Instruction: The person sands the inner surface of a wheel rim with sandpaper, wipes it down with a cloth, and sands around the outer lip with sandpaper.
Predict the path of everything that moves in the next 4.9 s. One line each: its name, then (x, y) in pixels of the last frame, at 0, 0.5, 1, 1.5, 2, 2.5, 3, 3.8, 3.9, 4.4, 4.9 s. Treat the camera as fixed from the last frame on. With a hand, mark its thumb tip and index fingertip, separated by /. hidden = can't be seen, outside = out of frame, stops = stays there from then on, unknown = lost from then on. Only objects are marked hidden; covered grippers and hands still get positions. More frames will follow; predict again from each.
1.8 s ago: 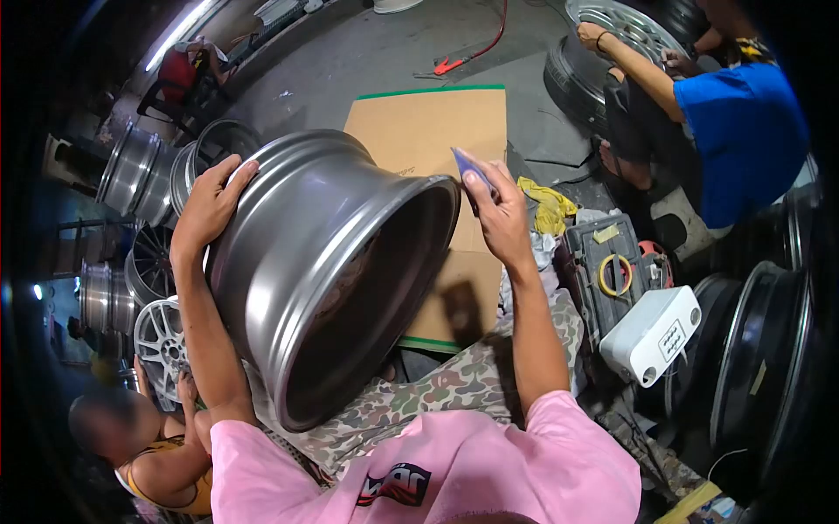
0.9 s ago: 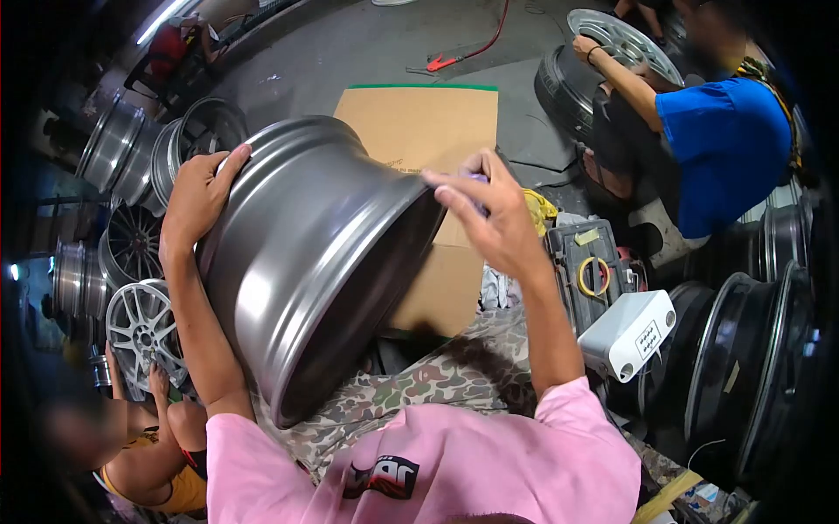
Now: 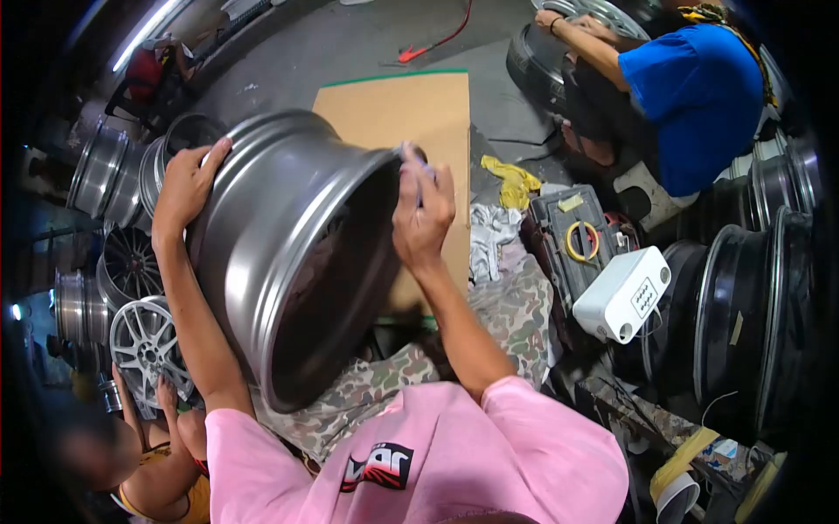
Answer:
folded purple sandpaper: (416, 173) (404, 166) (400, 157) (401, 152) (409, 151) (411, 149) (408, 150) (413, 149) (417, 140) (425, 149) (425, 143)
left hand: (225, 139)/(221, 157) (231, 130)/(222, 146) (237, 122)/(225, 141) (237, 119)/(227, 136) (242, 116)/(229, 132) (242, 114)/(231, 134) (240, 118)/(230, 135) (239, 123)/(229, 141) stops
right hand: (410, 171)/(410, 148) (400, 170)/(404, 146) (404, 157)/(407, 137) (402, 156)/(402, 136) (406, 153)/(409, 134) (408, 150)/(412, 133) (414, 152)/(408, 137) (413, 149)/(409, 133) (418, 133)/(416, 116) (424, 143)/(423, 129) (425, 138)/(420, 124)

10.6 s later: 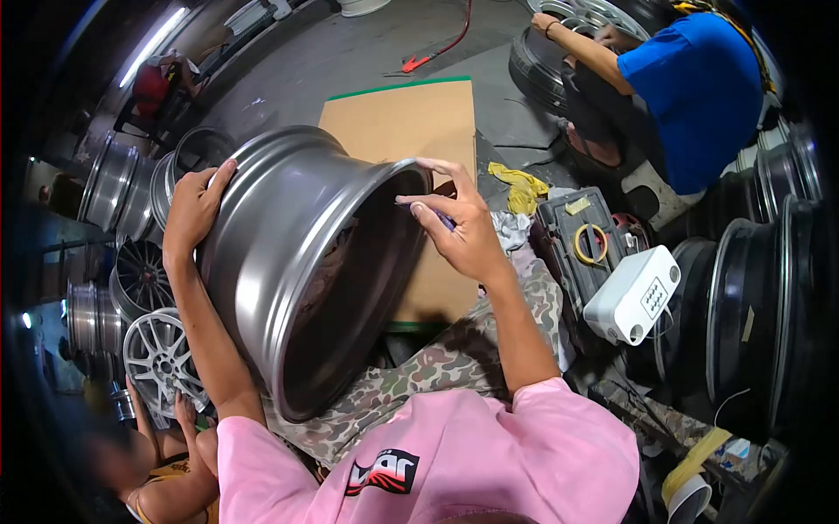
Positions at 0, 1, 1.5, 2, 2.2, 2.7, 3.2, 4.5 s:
folded purple sandpaper: (435, 214) (436, 173) (430, 170) (430, 168) (429, 177) (424, 193) (414, 186) (423, 166)
left hand: (231, 161)/(225, 182) (228, 171)/(224, 190) (228, 170)/(224, 191) (228, 170)/(228, 190) (229, 170)/(226, 188) (232, 159)/(224, 179) (234, 155)/(226, 172) (246, 138)/(234, 157)
right hand: (418, 209)/(408, 197) (416, 174)/(410, 159) (415, 169)/(409, 160) (413, 173)/(412, 166) (408, 178)/(405, 168) (411, 182)/(407, 165) (407, 177)/(407, 157) (418, 157)/(418, 142)

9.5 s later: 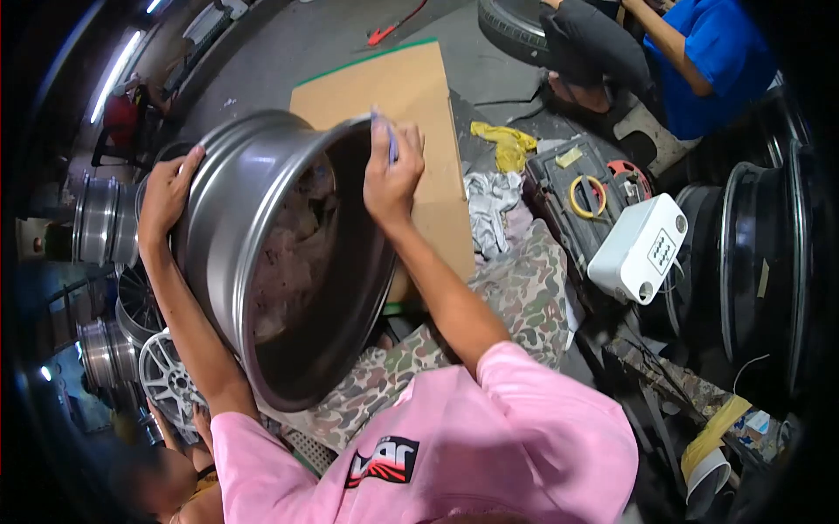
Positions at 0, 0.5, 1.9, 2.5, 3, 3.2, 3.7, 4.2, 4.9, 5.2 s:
folded purple sandpaper: (387, 138) (374, 172) (391, 142) (377, 143) (371, 150) (370, 153) (373, 153) (374, 152) (400, 182) (500, 205)
right hand: (380, 125)/(381, 108) (367, 163)/(364, 143) (376, 131)/(381, 110) (382, 127)/(383, 121) (384, 125)/(382, 119) (385, 125)/(382, 122) (386, 124)/(383, 127) (383, 119)/(382, 120) (394, 154)/(393, 146) (493, 201)/(500, 200)

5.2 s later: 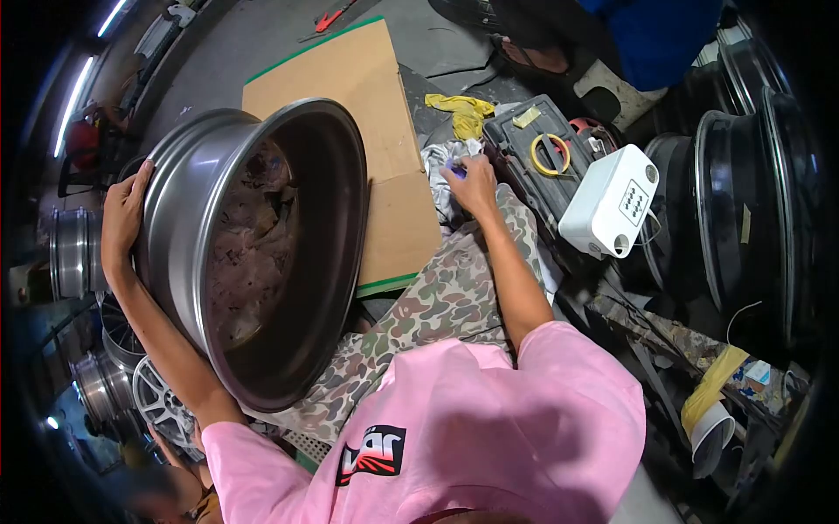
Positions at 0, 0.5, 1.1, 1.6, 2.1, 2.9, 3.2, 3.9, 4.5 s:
small gray sandpaper piece: hidden hidden (367, 118) (315, 112) stops
right hand: (451, 169)/(459, 167) (544, 143)/(553, 145) (371, 129)/(372, 119) (318, 126)/(319, 119) (322, 117)/(322, 113) stops

